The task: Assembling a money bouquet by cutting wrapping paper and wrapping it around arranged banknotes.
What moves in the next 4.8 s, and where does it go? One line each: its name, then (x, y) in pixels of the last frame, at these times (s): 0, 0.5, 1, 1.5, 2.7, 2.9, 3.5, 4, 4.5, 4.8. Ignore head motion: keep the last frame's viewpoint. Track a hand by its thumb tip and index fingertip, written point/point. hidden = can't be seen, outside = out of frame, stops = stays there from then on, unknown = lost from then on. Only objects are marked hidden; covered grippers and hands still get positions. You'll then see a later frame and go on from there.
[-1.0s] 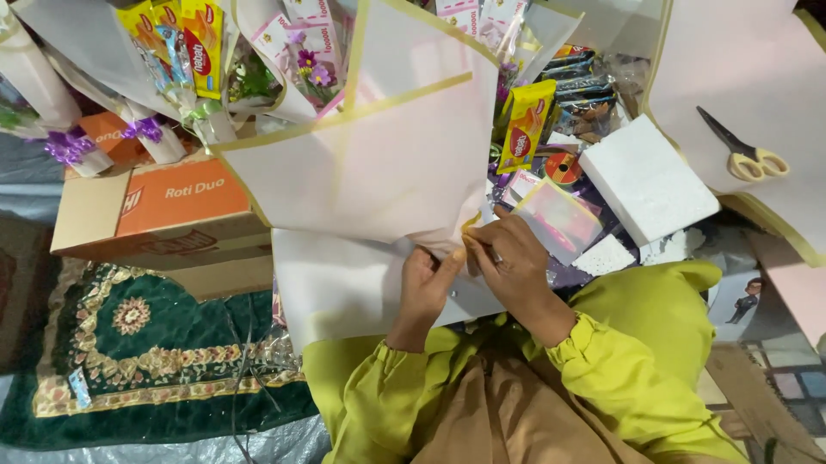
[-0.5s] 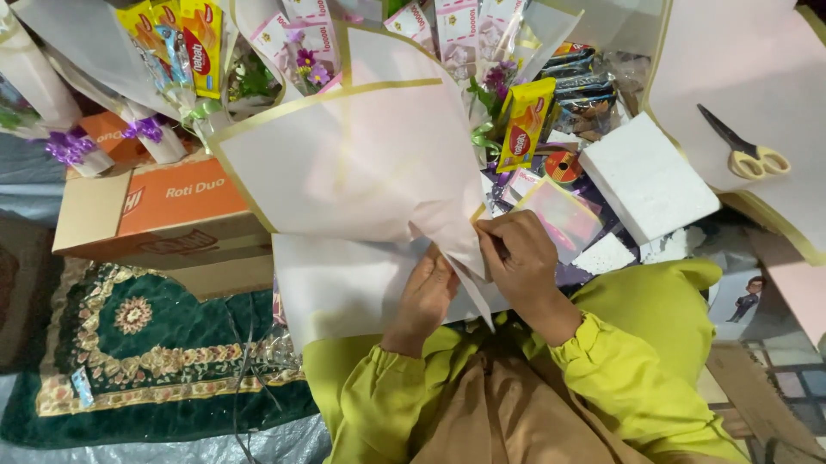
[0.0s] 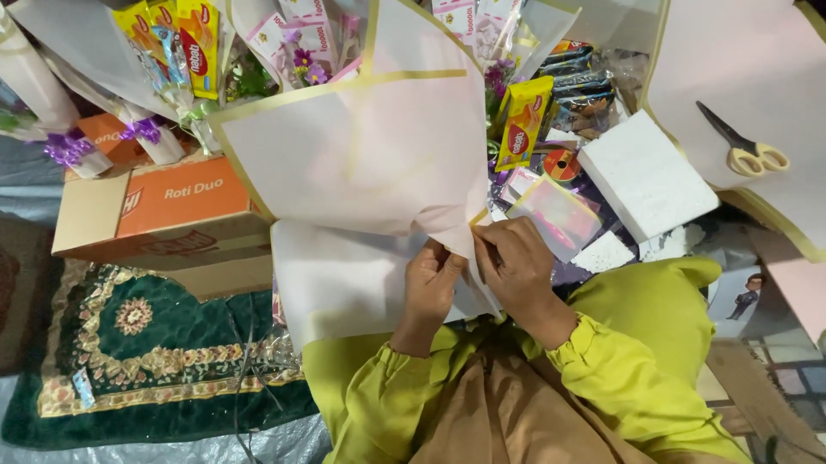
pale pink gold-edged wrapping paper: (383, 144) (386, 145) (390, 151) (397, 152) (387, 146) (377, 147) (386, 139) (406, 137) (434, 125) (441, 122)
left hand: (461, 259)/(456, 230) (473, 256)/(464, 236) (460, 248)/(441, 222) (471, 252)/(446, 218) (453, 249)/(451, 230) (433, 256)/(451, 236) (459, 257)/(446, 223) (450, 252)/(450, 219) (445, 239)/(446, 232) (435, 229)/(441, 239)
right hand: (477, 227)/(477, 231) (477, 232)/(477, 235) (471, 233)/(471, 236) (471, 233)/(477, 236) (475, 235)/(474, 232) (482, 233)/(474, 224) (476, 247)/(457, 237) (468, 247)/(483, 209) (472, 242)/(492, 206) (472, 242)/(493, 206)

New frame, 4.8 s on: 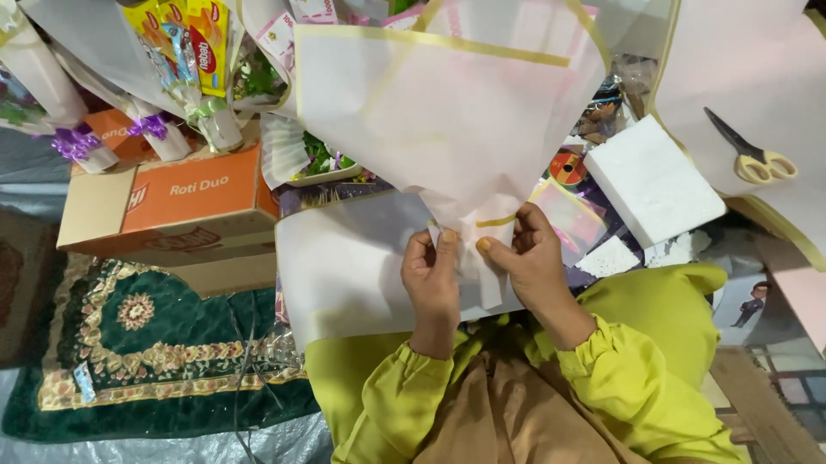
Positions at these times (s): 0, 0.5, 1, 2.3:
left hand: (445, 229)/(451, 239) (434, 238)/(419, 231) (454, 246)/(453, 231) (463, 244)/(425, 219)
right hand: (481, 243)/(504, 208) (491, 240)/(506, 209) (496, 244)/(505, 213) (483, 255)/(556, 189)

